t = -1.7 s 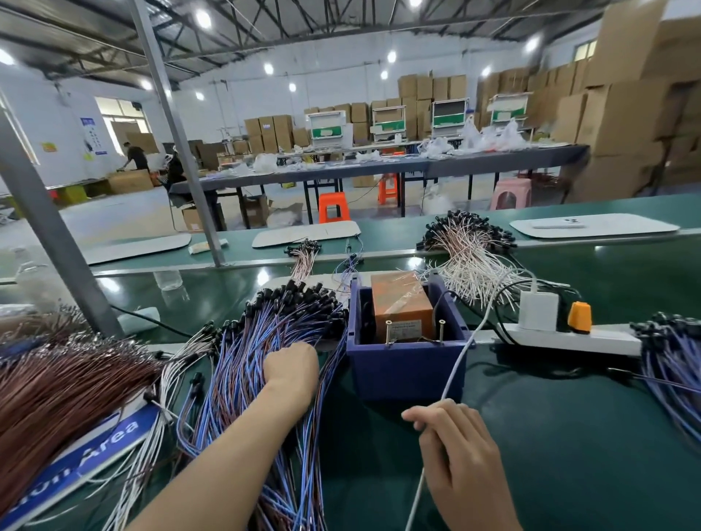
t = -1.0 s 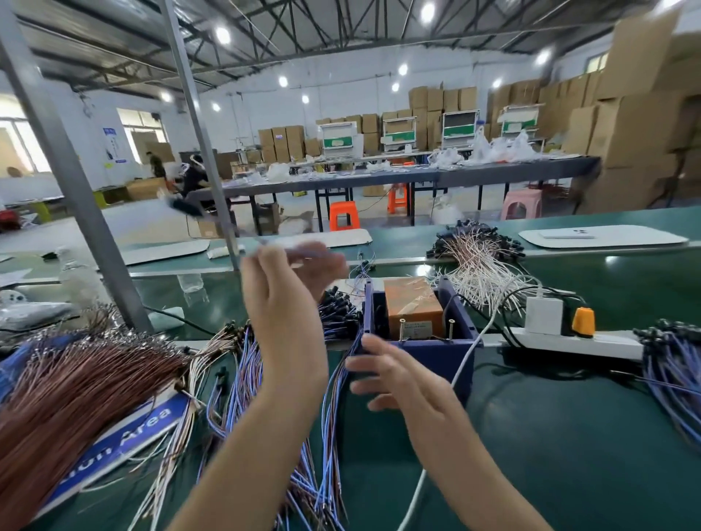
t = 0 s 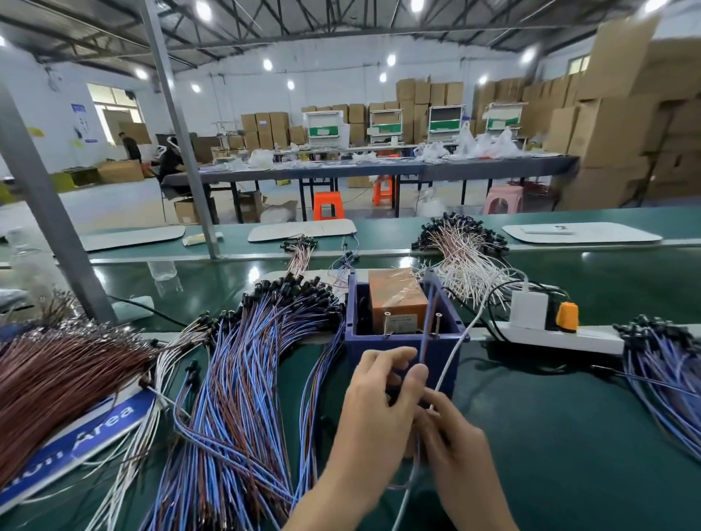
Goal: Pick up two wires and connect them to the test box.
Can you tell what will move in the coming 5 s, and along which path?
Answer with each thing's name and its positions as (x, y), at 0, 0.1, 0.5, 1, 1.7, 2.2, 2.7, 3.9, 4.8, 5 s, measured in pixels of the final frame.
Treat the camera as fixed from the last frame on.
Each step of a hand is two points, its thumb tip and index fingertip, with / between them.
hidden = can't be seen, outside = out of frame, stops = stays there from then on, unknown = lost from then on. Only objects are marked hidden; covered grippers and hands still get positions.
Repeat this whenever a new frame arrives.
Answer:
blue and brown wire pair with black lamp socket: (414, 465) (412, 471) (412, 478) (384, 464) (395, 459) (403, 465) (409, 469) (411, 472) (415, 481) (422, 505)
left hand: (421, 364)/(424, 353) (426, 370)/(435, 367) (437, 401)/(437, 395) (346, 364)/(356, 335) (332, 368)/(345, 353) (344, 371)/(356, 357) (360, 370)/(361, 352) (367, 371)/(371, 352) (394, 387)/(397, 386) (417, 391)/(423, 397)
right hand: (411, 411)/(399, 391) (409, 423)/(393, 396) (435, 393)/(420, 380) (483, 365)/(470, 351) (481, 377)/(473, 357) (477, 379)/(470, 359) (474, 373)/(467, 351) (469, 374)/(461, 350) (478, 385)/(469, 384) (439, 407)/(431, 409)

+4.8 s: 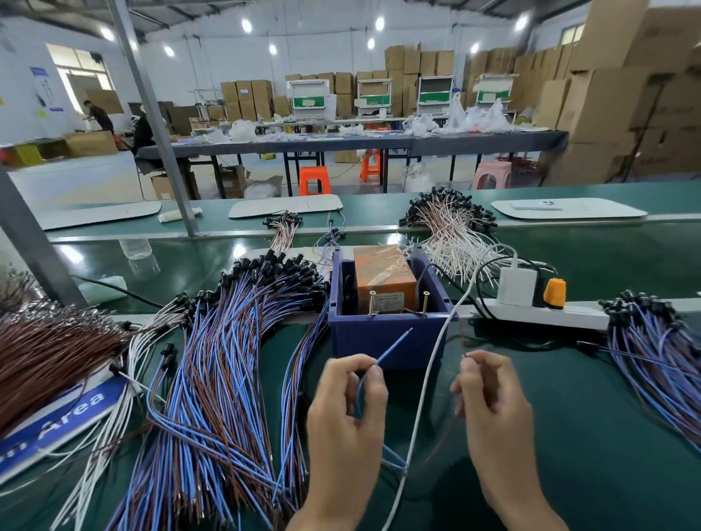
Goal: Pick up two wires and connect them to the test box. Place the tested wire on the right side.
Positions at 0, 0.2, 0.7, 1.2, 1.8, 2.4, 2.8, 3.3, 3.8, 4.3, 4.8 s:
blue and brown wire pair with black lamp socket: (400, 465) (406, 489) (427, 485) (447, 458) (475, 399) outside outside hidden hidden hidden hidden
left hand: (378, 369)/(382, 369) (402, 374)/(409, 379) (408, 383)/(412, 385) (447, 424)/(446, 402) (425, 413)/(426, 407) (655, 292)/(646, 285) (612, 339)/(672, 302) (587, 342)/(616, 315) (287, 329)/(301, 323) (238, 301)/(235, 309) (253, 291)/(244, 298)
right hand: (466, 365)/(456, 365) (425, 389)/(417, 390) (415, 391)/(411, 394) (462, 366)/(439, 355) (571, 366)/(580, 367) outside outside (558, 403)/(557, 388) (413, 384)/(394, 373) (421, 379)/(407, 371) (423, 380)/(407, 371)

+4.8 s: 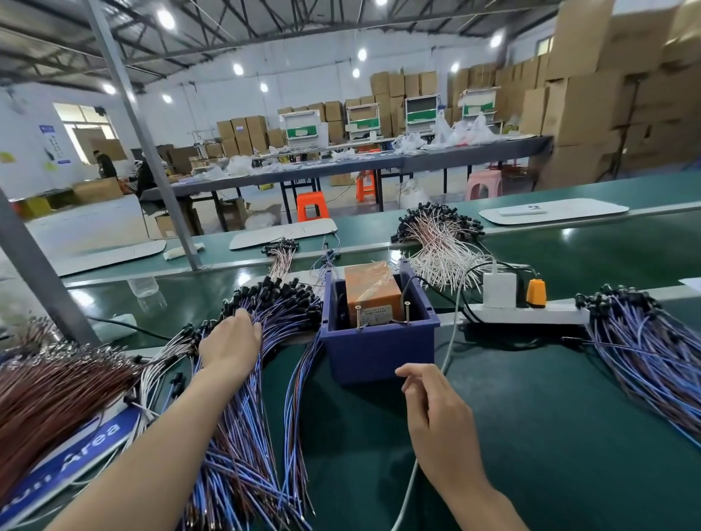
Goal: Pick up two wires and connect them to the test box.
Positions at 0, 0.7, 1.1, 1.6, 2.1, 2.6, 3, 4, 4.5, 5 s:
blue and brown wire pair with black lamp socket: hidden (233, 382) (187, 292) (467, 361) (430, 413) (405, 413) (406, 421) (410, 429) (408, 432) (407, 434)
left hand: (252, 317)/(244, 324) (259, 310)/(256, 327) (172, 209)/(189, 219) (422, 341)/(434, 337) (433, 423)/(436, 419) (389, 386)/(395, 375) (405, 371)/(409, 378) (331, 356)/(336, 344) (334, 362)/(341, 348) (339, 361)/(345, 349)
right hand: (410, 385)/(394, 378) (408, 385)/(394, 377) (412, 382)/(395, 377) (431, 370)/(402, 375) (481, 353)/(464, 335) (426, 374)/(411, 354) (411, 383)/(394, 367) (437, 373)/(431, 348) (437, 371)/(428, 354) (439, 370)/(430, 358)

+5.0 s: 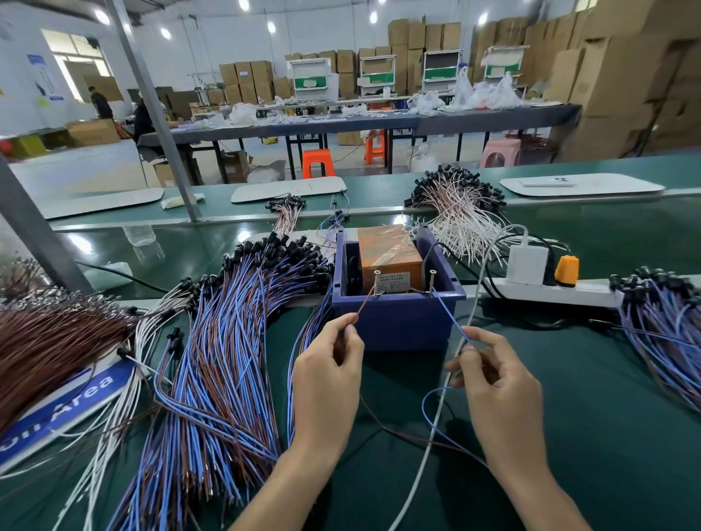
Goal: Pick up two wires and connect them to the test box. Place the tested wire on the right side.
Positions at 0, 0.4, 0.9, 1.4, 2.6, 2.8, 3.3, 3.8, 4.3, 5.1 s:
blue and brown wire pair with black lamp socket: (425, 413) (425, 413) (424, 414) (432, 417) (677, 314) outside outside hidden hidden hidden
left hand: (351, 329)/(358, 317) (352, 329)/(360, 318) (353, 330)/(362, 320) (337, 322)/(350, 319) (646, 320)/(685, 339) outside/(697, 310) (699, 358)/outside (472, 366)/(505, 351) (208, 280)/(205, 279) (186, 217)/(186, 216)
right hand: (464, 348)/(455, 333) (465, 348)/(457, 336) (464, 348)/(456, 336) (500, 338)/(495, 324) outside outside outside (493, 357)/(466, 358) (430, 354)/(412, 361) (434, 349)/(414, 360)

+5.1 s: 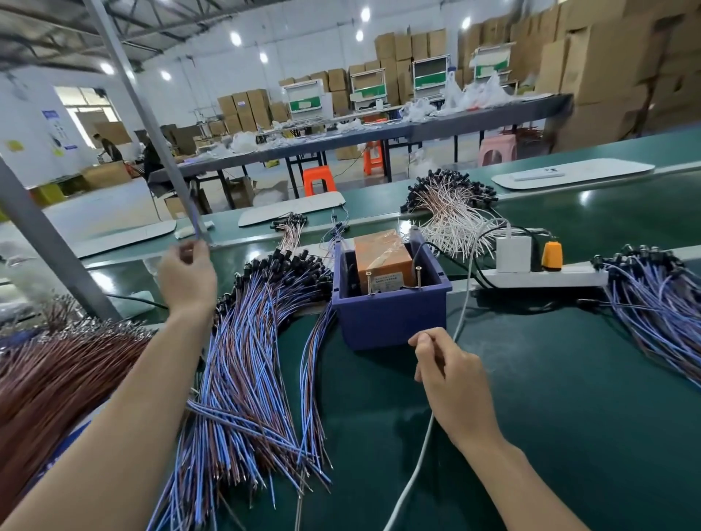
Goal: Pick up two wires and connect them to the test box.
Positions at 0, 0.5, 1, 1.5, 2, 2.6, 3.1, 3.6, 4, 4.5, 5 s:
blue and brown wire pair with black lamp socket: (208, 312) (363, 252) (419, 382) (406, 430) (405, 432) (405, 410) (388, 411) stops
left hand: (199, 243)/(198, 242) (362, 262)/(381, 260) (376, 353)/(390, 345) (391, 367)/(398, 360) (401, 341)/(412, 342) (361, 333)/(371, 341) (356, 320)/(361, 333) (359, 321)/(367, 332) (361, 320)/(369, 333) (358, 318)/(371, 323) (358, 318)/(372, 324)
right hand: (425, 337)/(408, 348) (429, 329)/(395, 328) (464, 321)/(443, 311) (404, 347)/(392, 344) (403, 349)/(401, 348) (442, 325)/(439, 325) (444, 319)/(438, 316) (444, 317)/(437, 315) stops

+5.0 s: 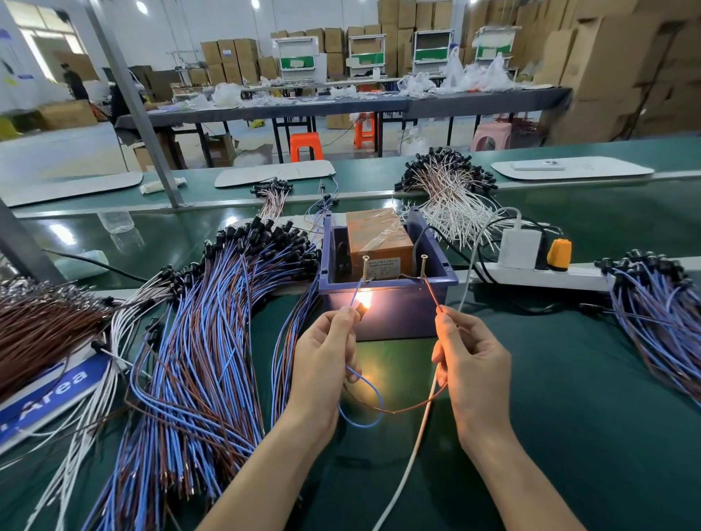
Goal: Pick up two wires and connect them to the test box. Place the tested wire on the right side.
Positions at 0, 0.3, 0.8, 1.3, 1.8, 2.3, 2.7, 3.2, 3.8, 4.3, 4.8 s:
blue and brown wire pair with black lamp socket: (377, 422) (387, 458) (389, 463) (398, 449) (411, 381) (546, 358) outside hidden hidden hidden hidden
left hand: (349, 309)/(364, 316) (384, 336)/(396, 347) (391, 350)/(404, 346) (376, 341)/(393, 329) (313, 311)/(334, 300) (420, 276)/(439, 264) (655, 221)/(688, 212) (582, 363)/(599, 375) (202, 275)/(210, 280) (191, 276)/(184, 279) (194, 279)/(189, 296)
right hand: (442, 316)/(434, 312) (414, 337)/(407, 335) (403, 346)/(391, 335) (430, 336)/(423, 332) (503, 329)/(487, 341) (666, 376)/(595, 381) outside (563, 371)/(541, 385) (408, 341)/(385, 342) (420, 336)/(398, 337) (427, 335)/(406, 337)

